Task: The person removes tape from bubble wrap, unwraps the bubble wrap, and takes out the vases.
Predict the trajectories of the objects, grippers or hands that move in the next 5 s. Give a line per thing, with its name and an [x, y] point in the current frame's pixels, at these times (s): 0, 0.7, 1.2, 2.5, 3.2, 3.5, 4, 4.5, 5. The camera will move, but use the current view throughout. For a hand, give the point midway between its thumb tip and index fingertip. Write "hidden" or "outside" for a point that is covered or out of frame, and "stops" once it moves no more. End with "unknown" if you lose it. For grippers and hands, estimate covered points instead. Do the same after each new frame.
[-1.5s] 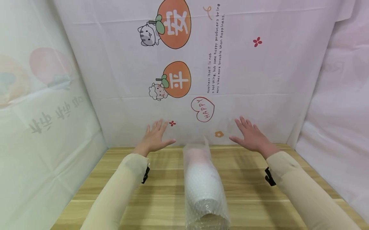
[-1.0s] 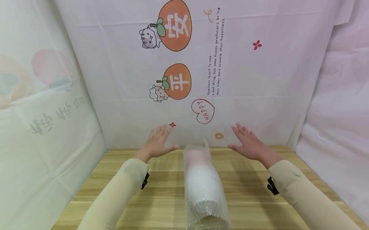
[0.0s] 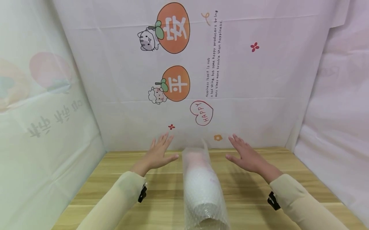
left hand: [179, 146] [180, 159] [182, 162] [193, 171] [197, 172] stops
right hand: [232, 147] [232, 152] [228, 159] [218, 177] stops

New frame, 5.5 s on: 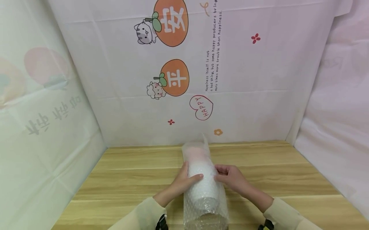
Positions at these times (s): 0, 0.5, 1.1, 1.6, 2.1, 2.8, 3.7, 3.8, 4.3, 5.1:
right hand: [218, 172] [218, 171] [218, 171] [219, 170] [220, 170] [217, 162] stops

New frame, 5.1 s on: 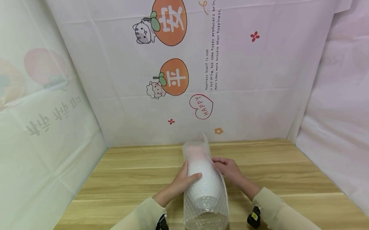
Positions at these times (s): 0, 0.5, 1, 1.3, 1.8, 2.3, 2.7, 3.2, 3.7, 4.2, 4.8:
right hand: [216, 161] [217, 160] [218, 160] [218, 156] [217, 151] [212, 152] stops

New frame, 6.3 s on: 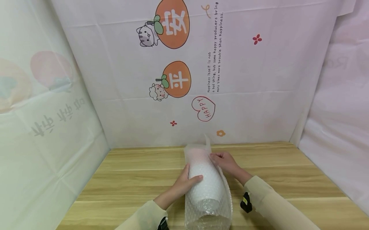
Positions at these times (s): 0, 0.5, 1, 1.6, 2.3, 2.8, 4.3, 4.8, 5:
right hand: [215, 156] [214, 155] [213, 150] [211, 148] [210, 150] [211, 151] [211, 151] [215, 151] [215, 152]

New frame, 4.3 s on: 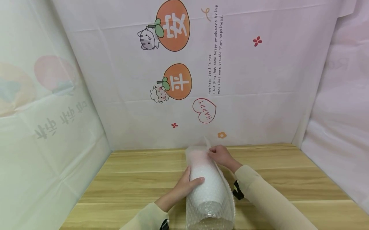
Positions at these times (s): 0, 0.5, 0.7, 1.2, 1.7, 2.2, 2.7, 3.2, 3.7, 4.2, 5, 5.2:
bubble wrap sheet: [209, 190] [209, 190] [209, 190] [209, 190] [209, 190] [211, 190] [213, 190] [213, 190] stops
right hand: [212, 153] [216, 153] [216, 154] [211, 151] [211, 151] [213, 150] [217, 155] [216, 154] [222, 161] [228, 160] [233, 167] [232, 170]

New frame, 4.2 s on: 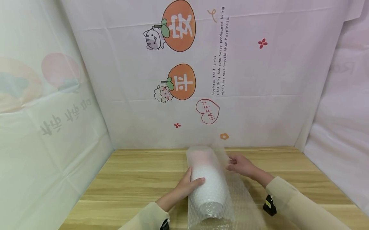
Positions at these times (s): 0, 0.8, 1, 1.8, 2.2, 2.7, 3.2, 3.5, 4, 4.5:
right hand: [231, 161] [235, 169] [234, 171] [232, 178] [231, 179] stops

